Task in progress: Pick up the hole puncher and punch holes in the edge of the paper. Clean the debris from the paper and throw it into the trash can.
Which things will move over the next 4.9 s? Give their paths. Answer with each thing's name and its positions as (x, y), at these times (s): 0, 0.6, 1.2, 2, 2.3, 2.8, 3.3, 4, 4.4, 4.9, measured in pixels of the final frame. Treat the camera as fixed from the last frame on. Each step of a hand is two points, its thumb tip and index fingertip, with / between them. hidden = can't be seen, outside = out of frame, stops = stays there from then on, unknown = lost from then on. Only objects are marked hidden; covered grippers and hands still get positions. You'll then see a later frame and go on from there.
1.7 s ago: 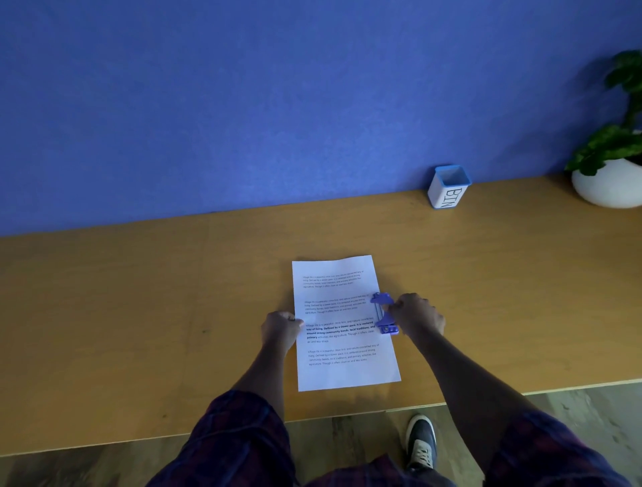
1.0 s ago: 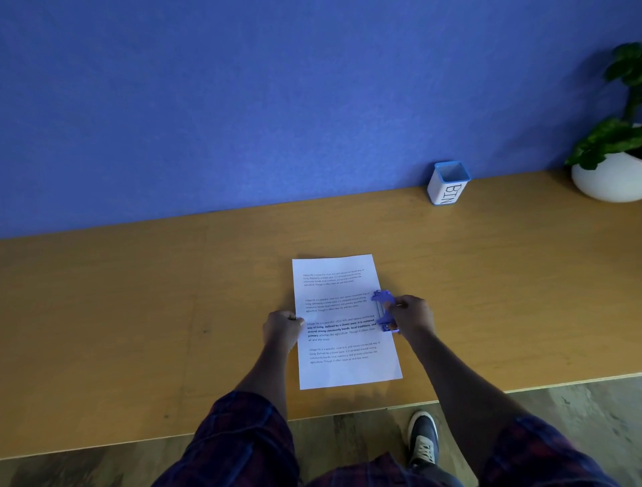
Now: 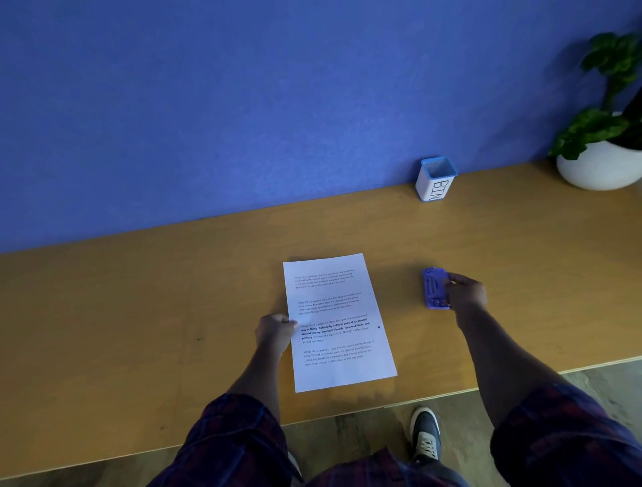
printed white paper: (334, 319) (334, 319) (333, 320) (318, 281) (306, 280) (305, 295) (304, 298) (293, 283) (278, 310) (253, 281)
purple hole puncher: (436, 288) (459, 289) stops
left hand: (295, 324)/(295, 328) (295, 324)/(294, 326) (295, 325)/(294, 327) (283, 292)/(280, 293) (285, 288)/(280, 272) (284, 304)/(279, 289) (281, 316)/(273, 298) (267, 304)/(266, 301) (260, 330)/(258, 324) (228, 323)/(229, 318)
right hand: (445, 283)/(445, 277) (473, 284)/(461, 277) (411, 279)/(415, 270) (341, 277)/(339, 264) (329, 275)/(327, 259) (329, 283)/(326, 274) (332, 288)/(330, 280) (342, 313)/(344, 302) (333, 336)/(337, 343) (301, 305)/(303, 310)

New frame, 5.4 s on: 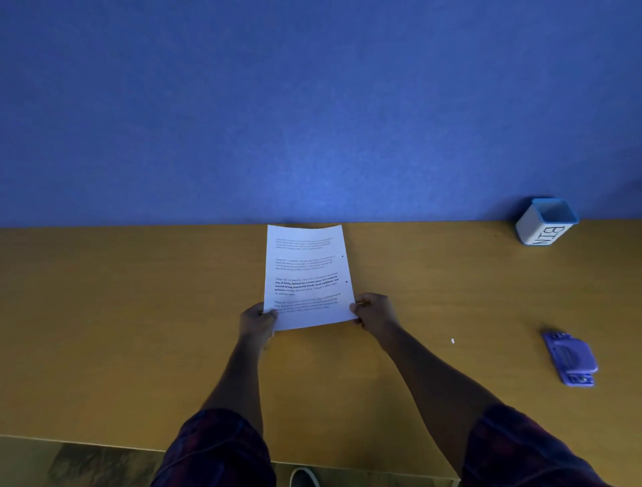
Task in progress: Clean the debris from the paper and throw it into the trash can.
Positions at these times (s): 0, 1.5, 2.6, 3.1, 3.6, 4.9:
left hand: (274, 313)/(278, 311) (257, 314)/(263, 315) (403, 348)/(396, 350) (438, 359)/(452, 334) (454, 346)/(453, 343) (454, 342)/(454, 342)
right hand: (354, 308)/(351, 307) (340, 316)/(341, 307) (433, 351)/(433, 353) (464, 380)/(463, 373) (463, 385)/(460, 381) (470, 387)/(467, 386)

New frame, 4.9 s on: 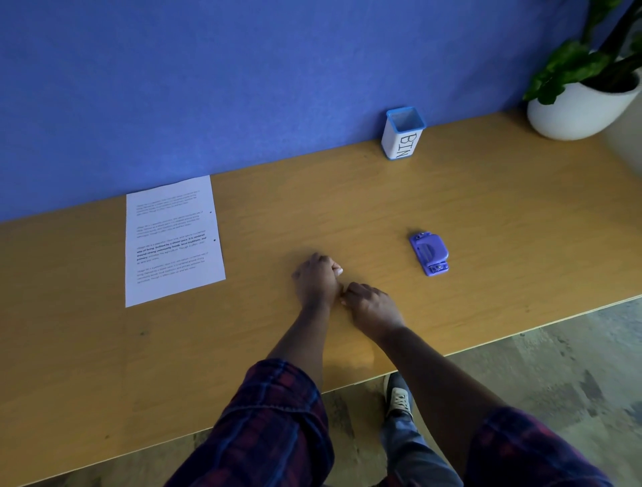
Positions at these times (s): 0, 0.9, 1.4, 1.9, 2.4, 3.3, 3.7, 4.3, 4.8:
left hand: (335, 267)/(336, 268) (322, 270)/(325, 270) (327, 273)/(331, 270) (332, 261)/(333, 256) (347, 245)/(349, 240) (394, 135)/(402, 130) (400, 113)/(408, 111) (396, 109)/(397, 113) (356, 196)/(357, 196)
right hand: (350, 304)/(349, 304) (364, 289)/(357, 287) (360, 288)/(352, 287) (362, 271)/(358, 263) (380, 249)/(379, 238) (421, 133)/(420, 123) (419, 111)/(413, 105) (420, 114)/(413, 114) (370, 200)/(371, 200)

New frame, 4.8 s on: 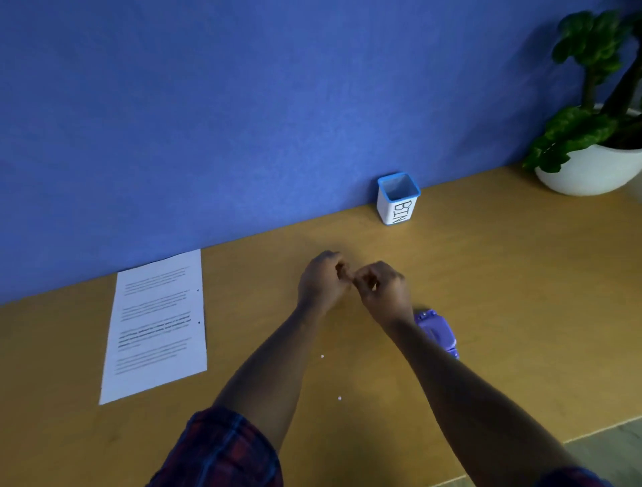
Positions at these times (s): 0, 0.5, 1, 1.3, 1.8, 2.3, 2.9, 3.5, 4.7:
left hand: (345, 277)/(347, 276) (306, 356)/(314, 345) (319, 360)/(320, 355) (312, 361)/(321, 361) (313, 366)/(320, 364) (309, 359)/(312, 362) (313, 360)/(319, 358) (324, 354)/(317, 352) (321, 357)/(317, 353)
right hand: (361, 280)/(361, 282) (352, 384)/(344, 381) (338, 412)/(339, 394) (338, 409)/(339, 401) (338, 417)/(338, 414) (349, 403)/(344, 403) (349, 410)/(342, 406) (351, 414)/(347, 410) (347, 419)/(348, 403)

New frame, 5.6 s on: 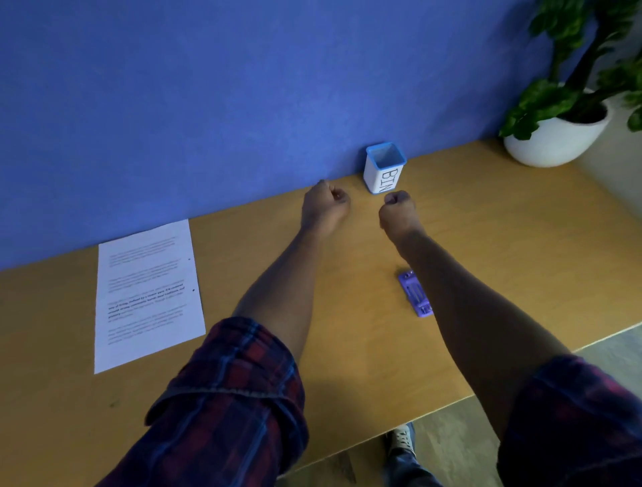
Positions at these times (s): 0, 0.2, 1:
left hand: (340, 194)/(338, 196) (361, 159)/(360, 160) (372, 148)/(377, 151)
right hand: (389, 213)/(383, 203) (399, 179)/(396, 170) (410, 148)/(403, 142)

